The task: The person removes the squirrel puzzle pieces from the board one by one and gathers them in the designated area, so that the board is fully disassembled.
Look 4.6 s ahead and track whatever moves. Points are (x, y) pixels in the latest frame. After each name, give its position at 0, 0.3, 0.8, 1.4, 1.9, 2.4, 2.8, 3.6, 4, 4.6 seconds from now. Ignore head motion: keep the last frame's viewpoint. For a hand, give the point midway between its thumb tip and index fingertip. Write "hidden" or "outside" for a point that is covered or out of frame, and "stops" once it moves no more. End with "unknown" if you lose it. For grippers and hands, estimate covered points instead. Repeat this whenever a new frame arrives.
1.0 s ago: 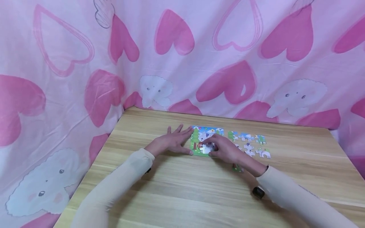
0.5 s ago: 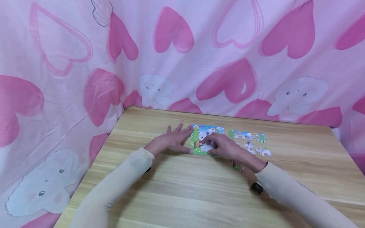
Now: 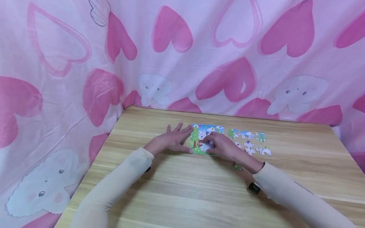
white squirrel body puzzle piece: (205, 147) (205, 146) (205, 147) (207, 145) (212, 147) (250, 160) (252, 165) stops
right hand: (205, 148) (203, 148) (203, 149) (204, 147) (211, 150) (249, 163) (253, 167) (222, 148) stops

